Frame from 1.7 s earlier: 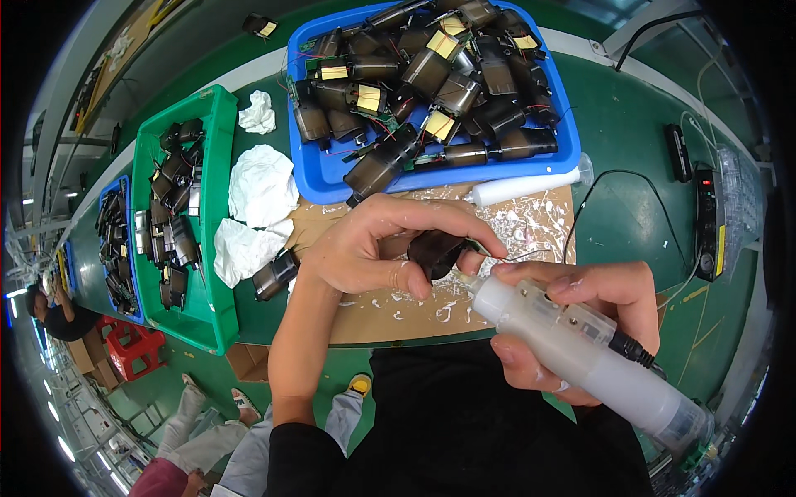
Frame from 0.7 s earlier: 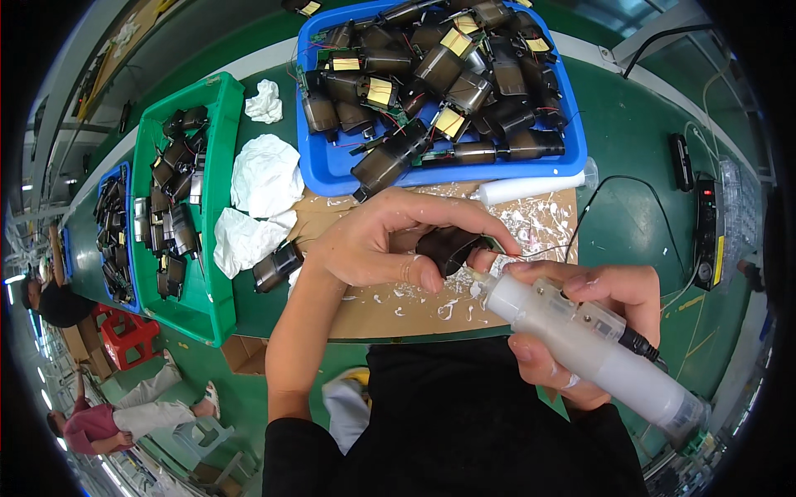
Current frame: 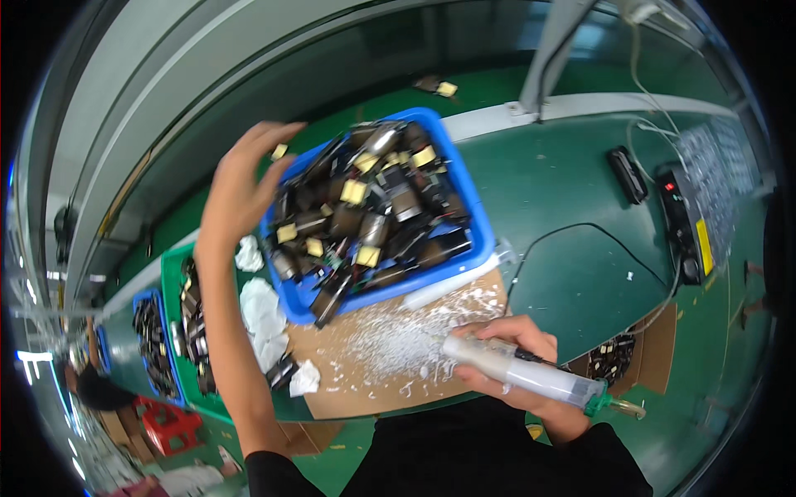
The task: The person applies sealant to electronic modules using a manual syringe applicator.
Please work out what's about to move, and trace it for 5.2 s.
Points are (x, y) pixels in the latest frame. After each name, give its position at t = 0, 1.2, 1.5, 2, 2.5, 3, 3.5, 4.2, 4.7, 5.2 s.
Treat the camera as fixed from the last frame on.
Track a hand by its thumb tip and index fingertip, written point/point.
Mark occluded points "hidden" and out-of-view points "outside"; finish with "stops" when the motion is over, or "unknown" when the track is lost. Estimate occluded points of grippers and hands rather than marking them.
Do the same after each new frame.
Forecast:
white sealant syringe applicator: (525, 370) (561, 355) (454, 434) (450, 421) (445, 427) (443, 427) (452, 425) (471, 429) (533, 355) (563, 370)
dark electronic module with wires: (435, 87) (351, 316) (381, 341) (386, 348) (383, 351) (383, 351) (384, 352) (362, 351) hidden hidden
dark electronic module with wires: (279, 150) (279, 150) (279, 150) (279, 150) (279, 150) (279, 150) (279, 150) (279, 150) (279, 150) (373, 69)
left hand: (287, 161)/(297, 129) (313, 335)/(371, 297) (338, 376)/(392, 330) (348, 395)/(404, 337) (357, 403)/(396, 348) (359, 402)/(398, 350) (363, 405)/(402, 356) (350, 390)/(359, 343) (271, 186)/(274, 153) (375, 83)/(380, 69)
right hand: (458, 373)/(485, 334) (510, 329)/(550, 301) (404, 424)/(445, 387) (394, 410)/(432, 371) (392, 416)/(426, 382) (390, 415)/(427, 379) (402, 415)/(429, 377) (418, 425)/(468, 370) (466, 354)/(498, 319) (499, 354)/(533, 324)

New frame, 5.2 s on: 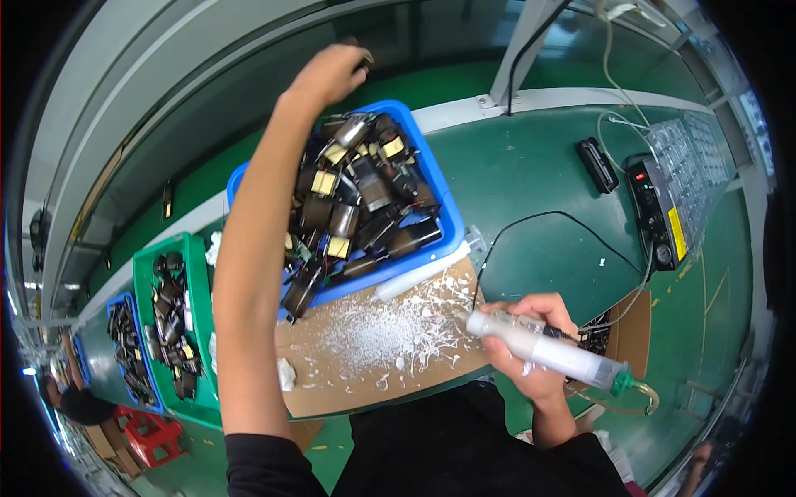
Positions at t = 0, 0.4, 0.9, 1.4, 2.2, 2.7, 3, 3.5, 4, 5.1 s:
white sealant syringe applicator: (547, 350) (508, 302) (525, 324) (417, 403) (423, 402) (430, 402) (429, 403) (430, 399) (491, 388) (424, 356)
dark electronic module with wires: (359, 63) (221, 271) (259, 302) (328, 339) (335, 340) (340, 341) (341, 342) (346, 336) (281, 301) (48, 226)
left hand: (363, 76)/(369, 62) (187, 237)/(202, 230) (233, 274)/(293, 255) (294, 356)/(367, 314) (303, 368)/(378, 323) (307, 369)/(379, 325) (306, 371)/(381, 327) (310, 368)/(381, 323) (251, 289)/(307, 259) (73, 206)/(65, 190)
right hand: (484, 336)/(516, 306) (458, 292)/(478, 273) (466, 306)/(493, 282) (367, 404)/(403, 355) (367, 393)/(400, 351) (373, 394)/(403, 352) (372, 394)/(406, 351) (371, 392)/(402, 347) (420, 382)/(449, 349) (383, 357)/(388, 331)

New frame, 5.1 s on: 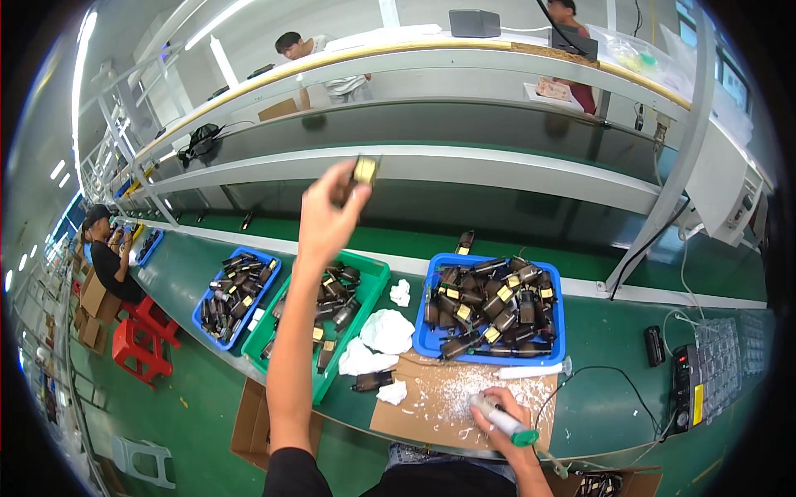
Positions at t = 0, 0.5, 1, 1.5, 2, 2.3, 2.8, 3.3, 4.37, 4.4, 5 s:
white sealant syringe applicator: (502, 420) (493, 416) (490, 413) (509, 425) (512, 432) (542, 402) (533, 390) (520, 397) (511, 398) stops
dark electronic module with wires: (358, 178) (386, 104) (402, 112) stops
dark electronic module with wires: (465, 242) (465, 242) (465, 242) (465, 242) (500, 232) (435, 276) (446, 308) (458, 348) (453, 354) stops
left hand: (368, 186)/(359, 168) (394, 102)/(381, 102) (395, 98)/(383, 103) (471, 250)/(462, 248) (496, 234)/(480, 223) (403, 279)/(422, 268) (422, 309)/(461, 303) (442, 362)/(480, 361) (441, 374)/(480, 367) stops
right hand: (475, 412)/(489, 396) (480, 420)/(486, 400) (481, 416)/(488, 403) (483, 416)/(493, 393) (485, 421)/(496, 396) (502, 394)/(518, 378) (499, 378)/(518, 365) (484, 396)/(524, 372) (471, 400)/(505, 372) stops

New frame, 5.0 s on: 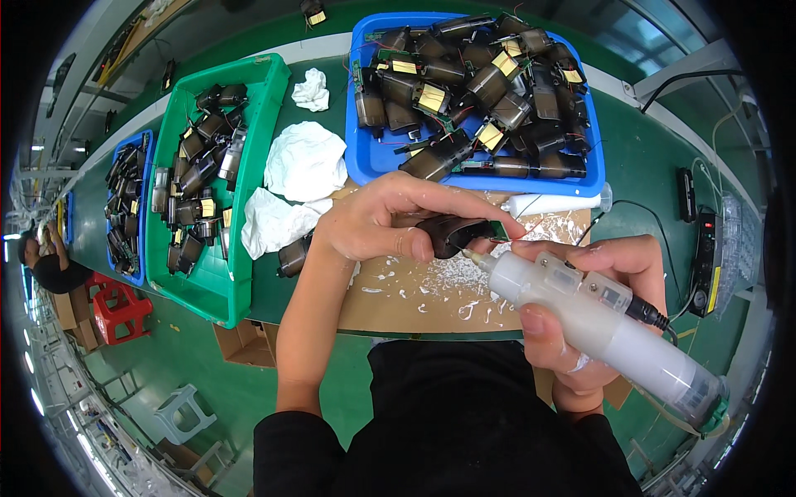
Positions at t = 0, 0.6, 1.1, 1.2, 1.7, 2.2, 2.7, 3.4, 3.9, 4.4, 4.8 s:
white sealant syringe applicator: (602, 335) (606, 332) (611, 319) (582, 288) (543, 267) (559, 272) (656, 332) (616, 331) (610, 339) stops
dark electronic module with wires: (455, 235) (457, 235) (400, 181) (285, 166) hidden hidden hidden hidden hidden hidden hidden
dark electronic module with wires: (313, 11) (313, 11) (313, 11) (313, 11) (313, 11) outside (490, 175) (486, 213) (481, 217) (476, 222) (475, 223)
left hand: (424, 262)/(498, 218) (419, 262)/(503, 222) (403, 216)/(442, 154) (302, 183)/(309, 115) (340, 18)/outside outside (445, 169)/(500, 152) (468, 254)/(516, 202) (471, 261)/(516, 208) (468, 268)/(518, 214) (466, 273)/(520, 217)
right hand: (515, 332)/(581, 254) (521, 328)/(584, 252) (537, 299)/(584, 250) (511, 276)/(547, 239) (494, 260)/(514, 233) (506, 261)/(530, 230) (585, 312)/(638, 246) (521, 298)/(587, 251) (518, 301)/(587, 258) (517, 309)/(588, 259) (517, 312)/(583, 263)

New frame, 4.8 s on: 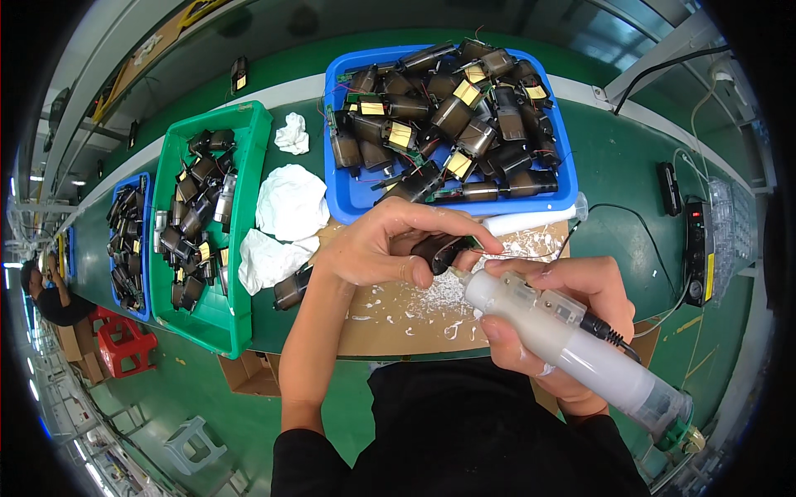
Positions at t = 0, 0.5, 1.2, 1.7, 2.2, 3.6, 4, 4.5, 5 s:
white sealant syringe applicator: (575, 352) (577, 352) (572, 354) (534, 297) (514, 303) (522, 312) (528, 304) (522, 318) (621, 345)
dark electronic module with wires: (239, 75) (239, 75) (239, 75) (239, 75) (239, 75) (239, 75) (239, 75) (323, 20) (429, 188)
left hand: (425, 300)/(485, 240) (428, 303)/(486, 244) (417, 298)/(480, 238) (123, 294)/(61, 225) unknown
right hand: (481, 330)/(541, 280) (482, 331)/(545, 282) (490, 343)/(550, 284) (483, 288)/(501, 250) (485, 294)/(499, 259) (473, 308)/(487, 272) (484, 298)/(496, 262) (478, 307)/(491, 268) (555, 318)/(613, 274)

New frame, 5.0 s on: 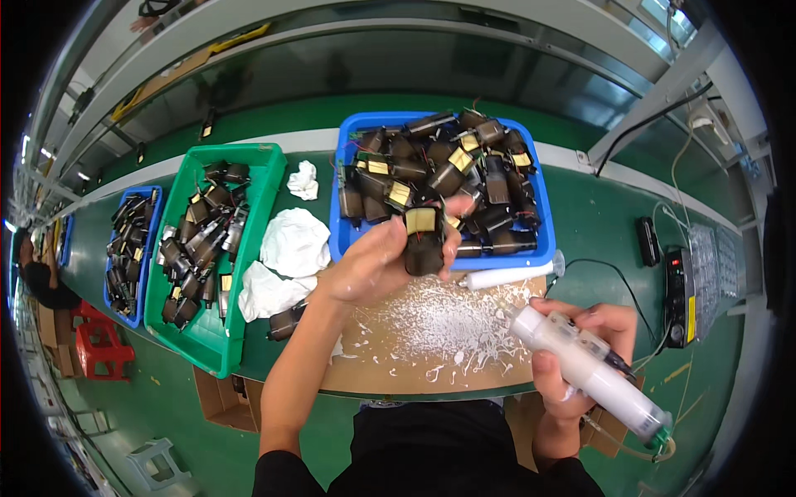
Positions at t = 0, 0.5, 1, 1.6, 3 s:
white sealant syringe applicator: (587, 374) (550, 378) (545, 381) stops
dark electronic module with wires: (423, 240) (433, 303) (438, 312) stops
left hand: (393, 215)/(459, 204) (409, 326)/(471, 285) (422, 345)/(478, 304) stops
right hand: (525, 351)/(578, 314) (474, 376)/(533, 327) (468, 375)/(523, 332) (465, 377)/(519, 334) (470, 385)/(523, 334)

